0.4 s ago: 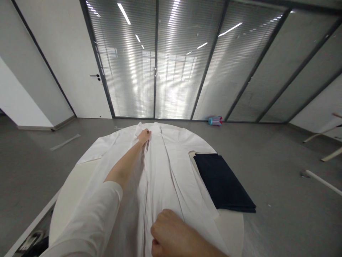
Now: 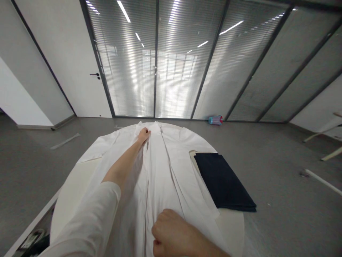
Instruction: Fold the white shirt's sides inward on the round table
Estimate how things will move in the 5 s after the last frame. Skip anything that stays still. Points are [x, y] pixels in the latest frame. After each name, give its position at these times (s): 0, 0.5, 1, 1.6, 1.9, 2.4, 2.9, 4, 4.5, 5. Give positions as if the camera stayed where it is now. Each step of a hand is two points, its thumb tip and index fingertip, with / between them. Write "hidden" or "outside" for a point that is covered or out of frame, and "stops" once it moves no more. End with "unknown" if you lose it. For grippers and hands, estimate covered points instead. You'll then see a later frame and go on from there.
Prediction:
white shirt: [149, 175] [148, 173] [147, 177] [145, 190] [144, 192] [143, 203] [142, 198] [147, 185] [145, 186] [143, 193]
left hand: [149, 132]/[148, 131] [160, 138]/[158, 133] [155, 156]/[156, 148] [125, 238]/[135, 219] outside/[111, 247] outside/[127, 256] outside [150, 166]/[149, 156] [140, 169]/[141, 164] outside/[113, 256]
right hand: [154, 248]/[158, 239] outside/[157, 249] [148, 241]/[154, 237] [179, 234]/[168, 224] [194, 245]/[179, 236] outside outside outside outside [188, 250]/[170, 247]

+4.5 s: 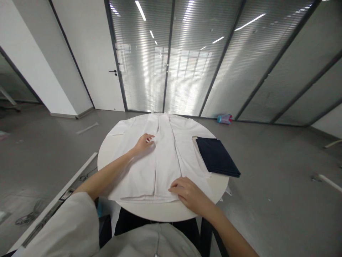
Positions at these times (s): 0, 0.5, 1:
left hand: [153, 142]/[154, 139] [125, 185]/[138, 182] [127, 176]/[134, 175]
right hand: [178, 193]/[168, 193] [185, 188]/[173, 184] [184, 178]/[177, 175]

